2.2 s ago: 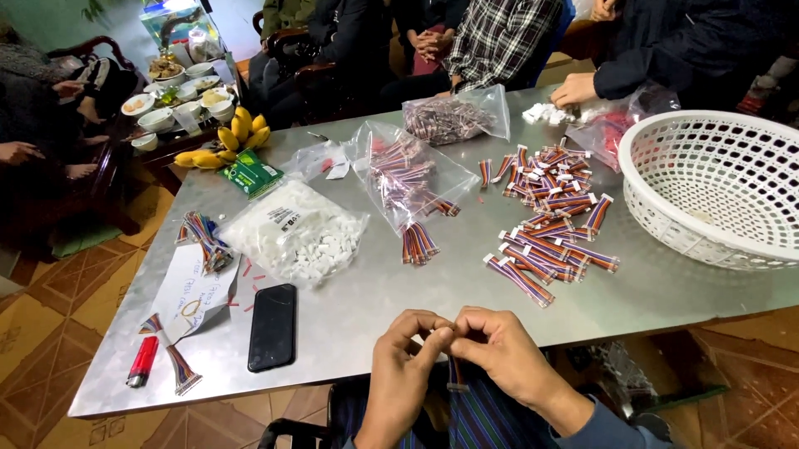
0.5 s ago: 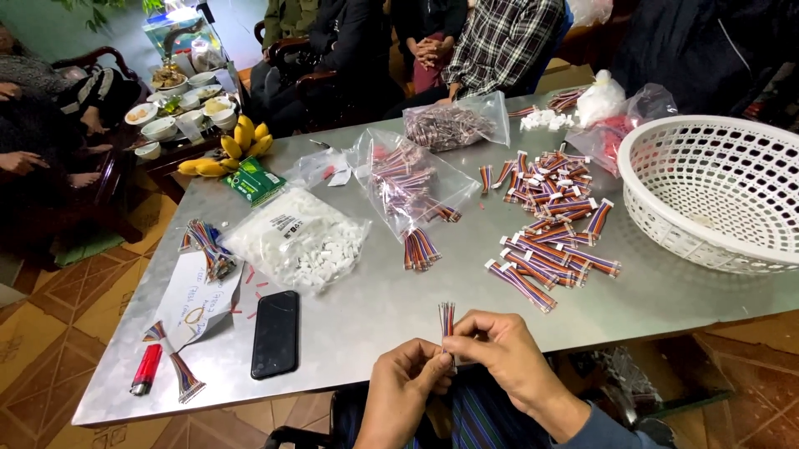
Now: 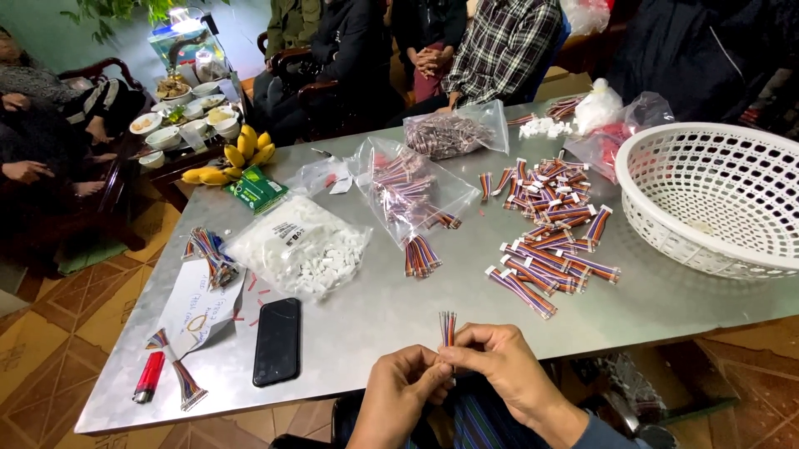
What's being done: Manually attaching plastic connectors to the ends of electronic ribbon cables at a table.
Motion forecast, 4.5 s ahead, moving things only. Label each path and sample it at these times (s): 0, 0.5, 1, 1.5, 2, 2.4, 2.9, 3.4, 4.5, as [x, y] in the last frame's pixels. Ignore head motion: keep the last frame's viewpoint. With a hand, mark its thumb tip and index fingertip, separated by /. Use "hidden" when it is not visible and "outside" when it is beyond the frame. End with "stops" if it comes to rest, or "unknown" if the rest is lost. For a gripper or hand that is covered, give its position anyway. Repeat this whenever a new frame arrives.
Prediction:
multicolored ribbon cable: [448, 339] [453, 357] [443, 371] [452, 371] [451, 362] [458, 356] [454, 369] stops
left hand: [451, 362]/[448, 377] [455, 380]/[451, 389] [446, 347]/[446, 347] [452, 344]/[451, 349] [445, 338]/[446, 342] [438, 343]/[441, 351] [450, 341]/[450, 347] [451, 342]/[446, 348] [455, 336]/[453, 345]
right hand: [439, 352]/[449, 363] [445, 342]/[466, 358] [435, 360]/[441, 368] [445, 352]/[456, 368] [443, 347]/[457, 360] [448, 337]/[471, 354] [443, 350]/[462, 366] stops

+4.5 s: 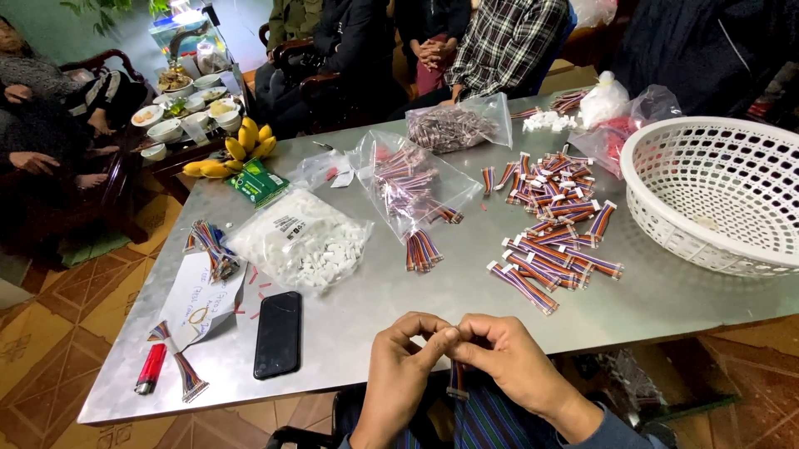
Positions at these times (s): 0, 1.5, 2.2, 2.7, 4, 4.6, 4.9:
multicolored ribbon cable: [458, 367] [475, 327] [468, 327] [470, 322] [467, 341] stops
left hand: [455, 331]/[454, 340] [348, 273]/[352, 271] [346, 252]/[345, 254] [367, 282]/[369, 272] [427, 326]/[435, 317] stops
right hand: [444, 343]/[462, 360] [458, 316]/[465, 329] [456, 319]/[466, 335] [458, 317]/[463, 328] [451, 337]/[448, 348] stops

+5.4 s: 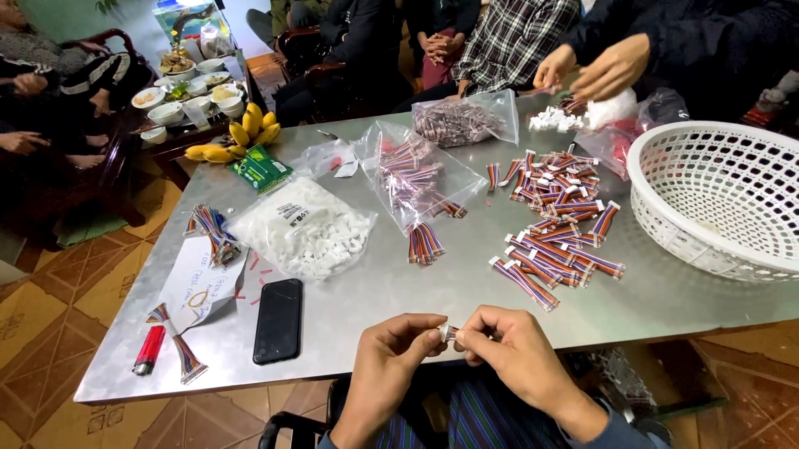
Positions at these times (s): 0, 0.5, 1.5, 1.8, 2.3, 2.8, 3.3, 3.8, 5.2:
multicolored ribbon cable: [476, 338] [474, 342] [474, 339] [475, 339] [473, 337] [469, 335] [459, 343] [460, 341] [450, 340]
small white plastic connector: [444, 332] [442, 331] [444, 333] [444, 332] [444, 332] [439, 326] [432, 336] [432, 334] [426, 330]
left hand: [440, 332]/[447, 322] [438, 335]/[445, 325] [440, 332]/[447, 327] [445, 331]/[451, 328] [445, 329]/[450, 324] [433, 323]/[443, 313] [428, 324]/[431, 338] [427, 322]/[433, 338] [425, 316]/[418, 343]
right hand: [459, 334]/[464, 352] [449, 337]/[453, 349] [450, 336]/[449, 344] [450, 342]/[455, 350] [450, 339]/[452, 345] [448, 333]/[451, 346] [438, 337]/[441, 348] [437, 336]/[439, 346] [430, 340]/[430, 348]

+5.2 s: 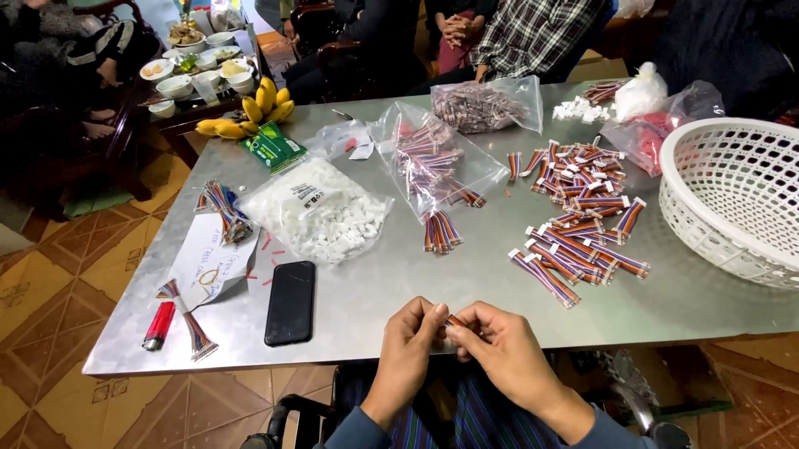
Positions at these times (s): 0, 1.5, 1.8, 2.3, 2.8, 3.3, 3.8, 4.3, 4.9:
multicolored ribbon cable: [469, 331] [507, 312] stops
multicolored ribbon cable: hidden hidden [431, 228] [331, 160] [313, 177] [305, 134] [311, 176] [414, 291] [420, 291]
small white plastic connector: [444, 319] [485, 287] stops
left hand: [444, 305]/[436, 332] [437, 243]/[438, 245] [419, 242]/[423, 245] [339, 186]/[348, 169] [323, 188]/[329, 174] [320, 146]/[321, 133] [321, 184]/[325, 172] [413, 311]/[423, 307] [417, 310]/[426, 307]
right hand: [449, 329]/[448, 337] [482, 294]/[495, 310] [482, 294]/[491, 312] [480, 293]/[485, 311] [483, 296]/[489, 312] [480, 293]/[488, 310] [479, 293]/[487, 310] [483, 297]/[490, 313] [488, 300]/[490, 312]

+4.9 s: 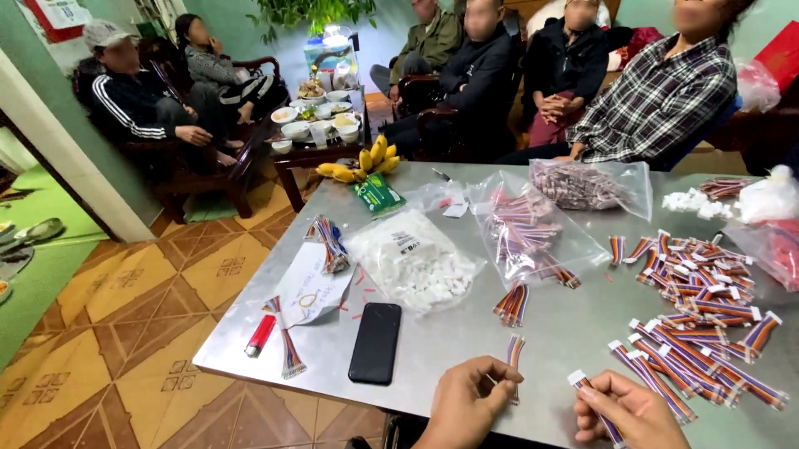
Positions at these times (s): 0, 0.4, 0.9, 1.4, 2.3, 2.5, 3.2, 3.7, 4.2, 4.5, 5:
multicolored ribbon cable: [601, 413] [599, 411] [599, 413] [597, 411] [593, 417] [579, 427] [600, 402] [638, 374] stops
multicolored ribbon cable: [513, 365] [512, 363] [513, 364] [509, 359] [522, 374] [541, 382] [541, 378] [564, 410] [569, 444] outside outside
small white plastic connector: [577, 378] [576, 382] [576, 382] [574, 379] [565, 387] [552, 401] [567, 374] [615, 344] stops
left hand: [507, 385]/[517, 383] [508, 382]/[518, 383] [507, 383]/[518, 382] [504, 377]/[514, 378] [526, 388]/[533, 390] [549, 398]/[550, 405] [538, 393]/[552, 393] [563, 430]/[533, 416] outside/[541, 444] [558, 430]/[555, 419] [561, 425]/[552, 437]
right hand: [580, 392]/[582, 407] [582, 391]/[585, 406] [580, 393]/[584, 406] [578, 390]/[584, 403] [569, 396]/[573, 414] [554, 415]/[558, 427] [572, 389]/[567, 390] [550, 425]/[551, 429] [559, 423]/[575, 446] [549, 431]/outside [547, 438]/outside

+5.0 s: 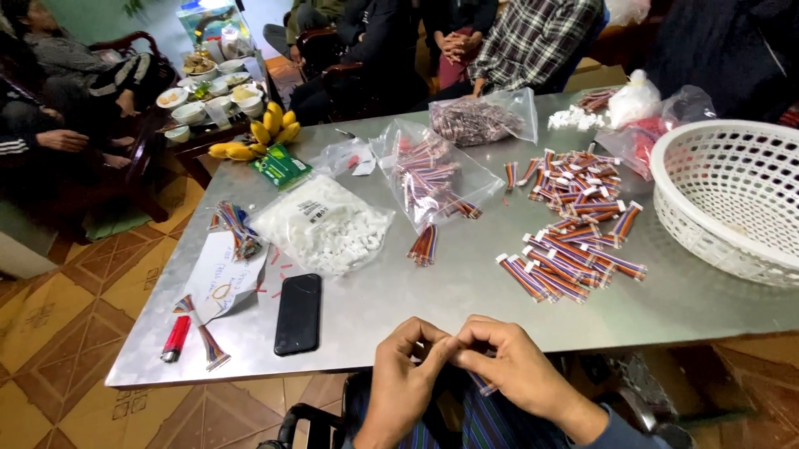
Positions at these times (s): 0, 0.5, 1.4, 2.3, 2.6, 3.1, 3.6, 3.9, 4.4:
multicolored ribbon cable: [472, 370] [482, 329] stops
handful of white plastic connectors: hidden hidden hidden [356, 231] [369, 247] [396, 283] [395, 274] stops
left hand: [455, 339]/[448, 351] [448, 299]/[451, 300] [375, 265]/[374, 267] [368, 240]/[362, 227] [377, 252]/[381, 250] [389, 275]/[411, 272] [404, 311]/[400, 299] [406, 301]/[401, 307] [413, 307]/[418, 302]
right hand: [449, 353]/[457, 362] [465, 323]/[471, 333] [467, 321]/[475, 333] stops

